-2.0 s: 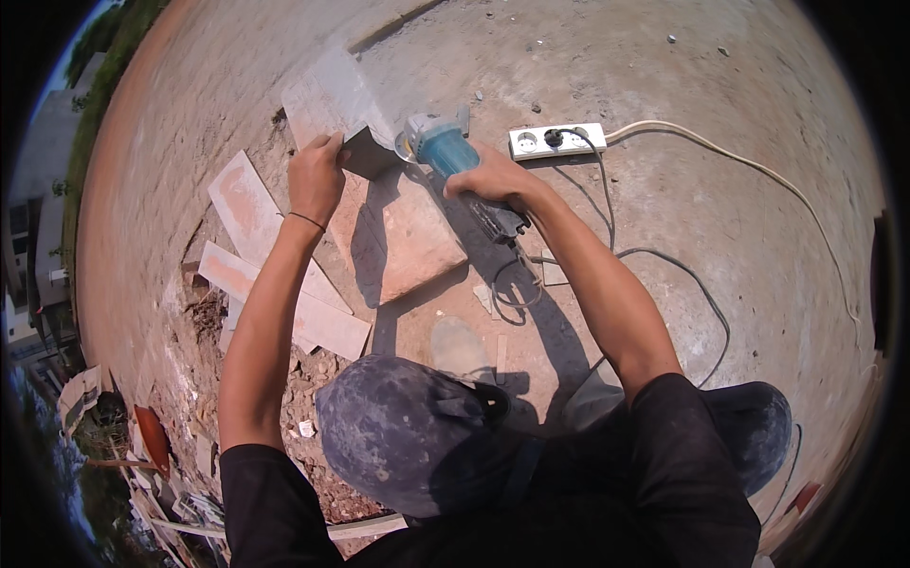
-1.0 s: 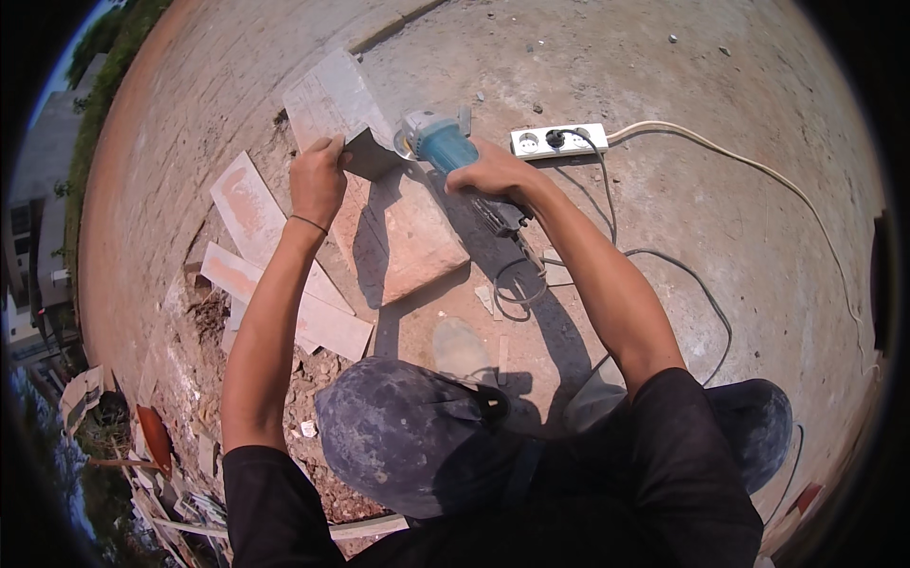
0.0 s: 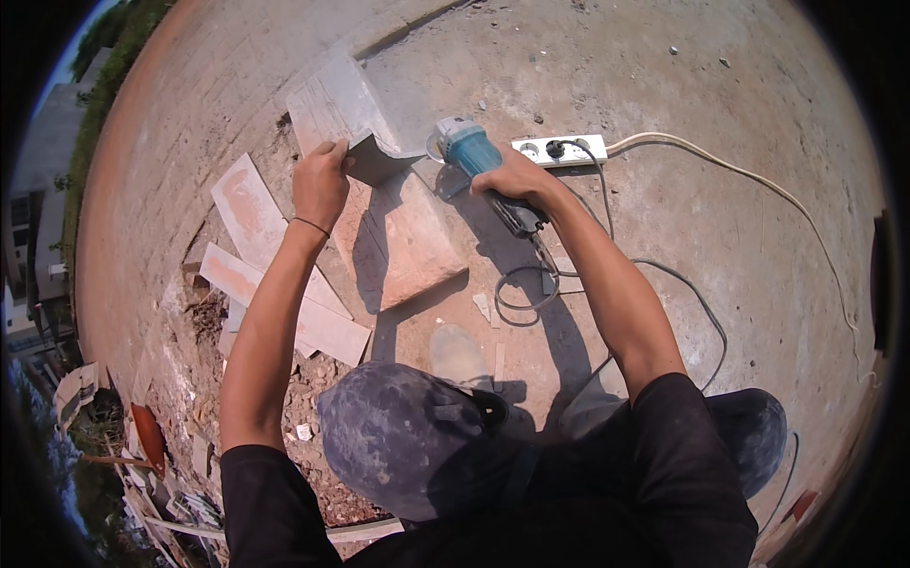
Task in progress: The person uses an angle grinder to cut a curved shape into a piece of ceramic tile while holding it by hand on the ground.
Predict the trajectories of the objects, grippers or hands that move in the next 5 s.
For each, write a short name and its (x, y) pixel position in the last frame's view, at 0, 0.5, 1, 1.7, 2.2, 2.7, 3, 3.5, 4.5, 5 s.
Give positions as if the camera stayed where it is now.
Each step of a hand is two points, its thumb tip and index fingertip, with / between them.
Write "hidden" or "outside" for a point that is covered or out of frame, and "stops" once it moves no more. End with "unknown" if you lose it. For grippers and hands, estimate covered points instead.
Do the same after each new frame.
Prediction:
teal angle grinder: (476, 156) (477, 157) (477, 159) (477, 160) (476, 161) (467, 160) (478, 156) (458, 160) (469, 153) (469, 153)

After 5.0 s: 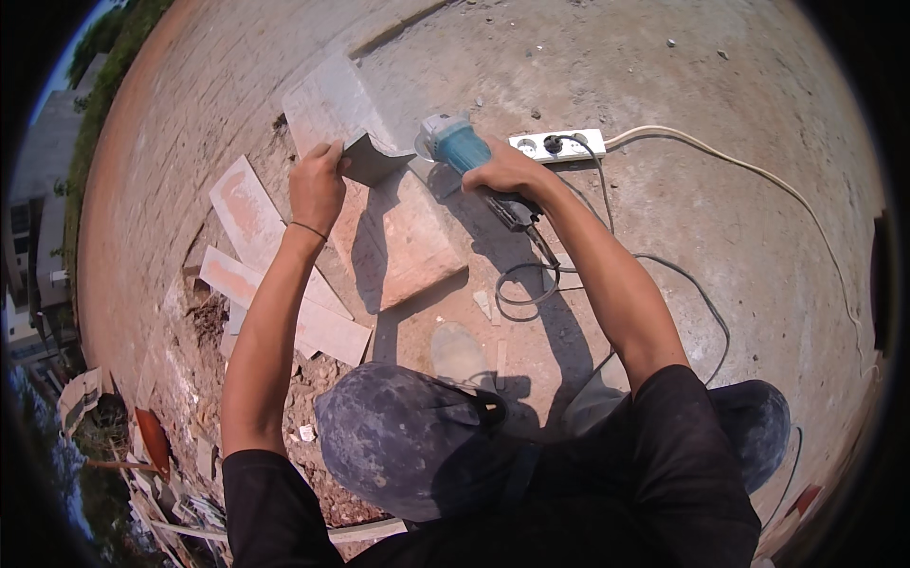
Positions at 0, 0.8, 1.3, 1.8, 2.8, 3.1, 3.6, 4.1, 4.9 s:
teal angle grinder: (465, 151) (456, 157) (484, 146) (501, 136) (543, 129) (548, 124) (563, 120) (480, 134) (441, 153)
gray tile piece with curved edge: (370, 163) (370, 162) (349, 169) (351, 228) (374, 228) (369, 228) (387, 182) (381, 171) (378, 168)
left hand: (343, 159)/(343, 143) (343, 158)/(342, 144) (317, 184)/(309, 179) (366, 255)/(367, 261) (333, 201)/(328, 202) (346, 194)/(331, 176) (351, 175)/(341, 172) (367, 191)/(359, 192) (359, 179)/(347, 180)
right hand: (464, 187)/(468, 156) (453, 194)/(459, 160) (480, 182)/(487, 153) (496, 169)/(507, 141) (536, 158)/(546, 144) (543, 151)/(550, 137) (553, 147)/(561, 131) (476, 176)/(492, 135) (443, 200)/(453, 150)

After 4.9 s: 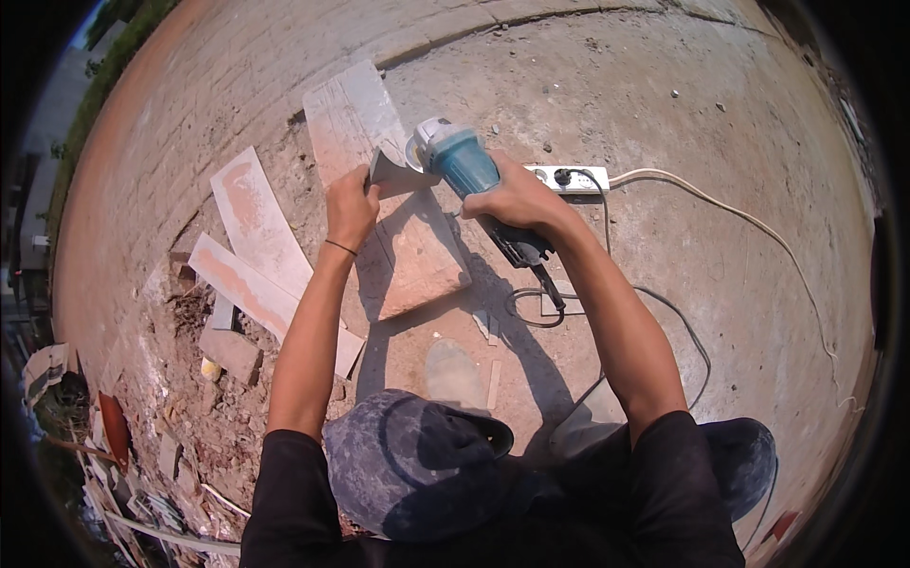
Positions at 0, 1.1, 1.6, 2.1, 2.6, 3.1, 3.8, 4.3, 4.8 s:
right hand: (467, 213)/(477, 168) (465, 213)/(479, 171) (464, 213)/(475, 166) (472, 210)/(485, 165) (474, 213)/(492, 164) (475, 209)/(489, 163) (481, 210)/(494, 166) (478, 210)/(491, 166) (484, 201)/(498, 159)

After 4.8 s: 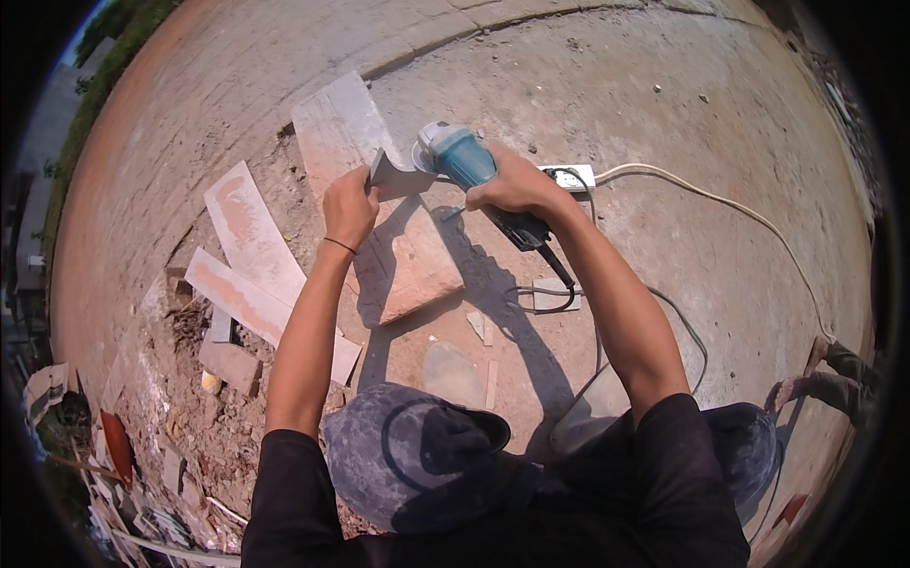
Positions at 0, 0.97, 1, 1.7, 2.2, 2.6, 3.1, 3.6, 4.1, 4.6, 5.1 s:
teal angle grinder: (468, 163) (469, 170) (468, 169) (478, 169) (482, 166) (481, 165) (491, 166) (497, 172) stops
gray tile piece with curved edge: (397, 179) (399, 178) (397, 179) (401, 176) (407, 175) stops
left hand: (377, 186)/(368, 184) (379, 183)/(368, 181) (379, 183)/(368, 182) (380, 182)/(371, 179) (385, 177)/(375, 174) (395, 166)/(382, 163) (392, 165)/(380, 161) unknown
right hand: (473, 203)/(486, 162) (474, 207)/(477, 171) (474, 208)/(477, 171) (477, 206)/(486, 172) (486, 203)/(497, 164) (481, 202)/(486, 171) (489, 203)/(492, 171) (492, 208)/(498, 177) stops

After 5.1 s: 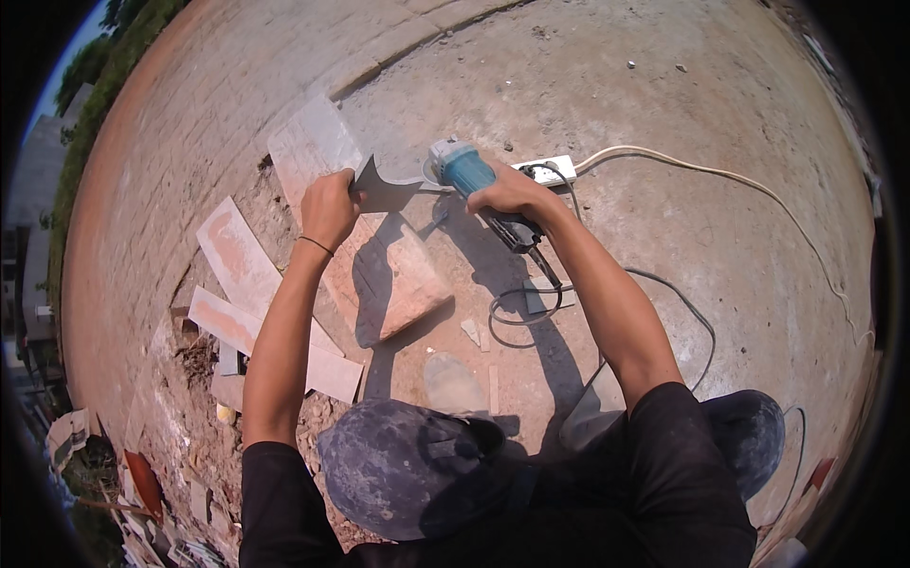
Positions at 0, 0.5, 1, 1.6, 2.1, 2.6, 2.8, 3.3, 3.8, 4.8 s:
teal angle grinder: (469, 175) (503, 163) (512, 155) (518, 148) (525, 148) (526, 149) (527, 148) (532, 148) (505, 162) (463, 198)
gray tile piece with curved edge: (382, 192) (404, 252) (406, 253) (404, 267) (404, 264) (406, 250) (404, 250) (399, 257) (354, 223) (358, 233)
left hand: (358, 192)/(347, 191) (390, 290)/(400, 267) (393, 291)/(400, 271) (435, 219)/(426, 216) (419, 243)/(415, 202) (422, 288)/(411, 235) (432, 301)/(414, 245) (408, 239)/(384, 220) (339, 219)/(330, 214) (347, 236)/(337, 227)
right hand: (471, 209)/(473, 181) (500, 197)/(507, 170) (508, 189)/(514, 167) (513, 181)/(519, 161) (517, 177)/(524, 158) (516, 178)/(525, 160) (517, 176)/(525, 161) (520, 178)/(528, 160) (500, 200)/(504, 174) unknown

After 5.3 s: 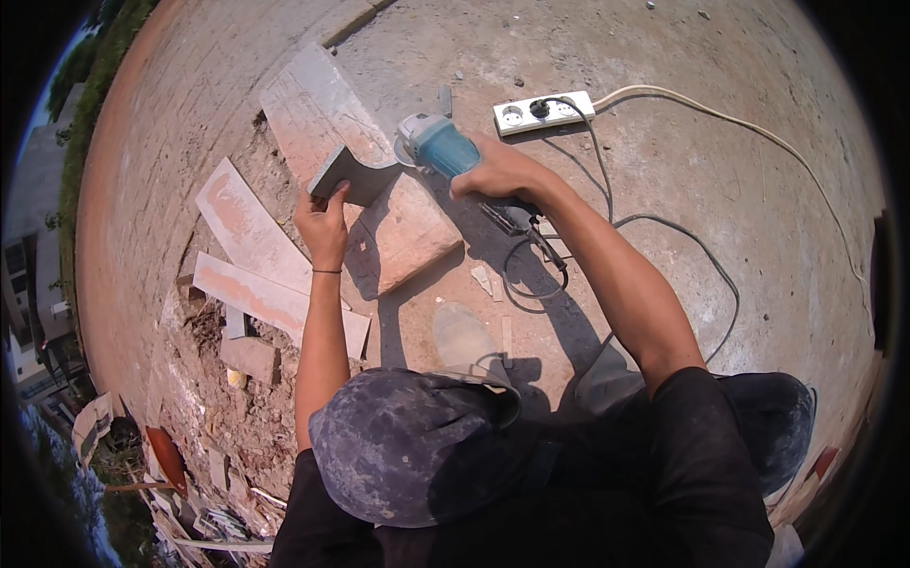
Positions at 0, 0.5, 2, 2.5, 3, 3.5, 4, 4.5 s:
teal angle grinder: (449, 153) (465, 150) (456, 151) (435, 155) (433, 158) stops
right hand: (452, 194)/(459, 148) (468, 189)/(476, 151) (460, 191)/(462, 149) (442, 196)/(447, 152) (442, 201)/(433, 161) stops

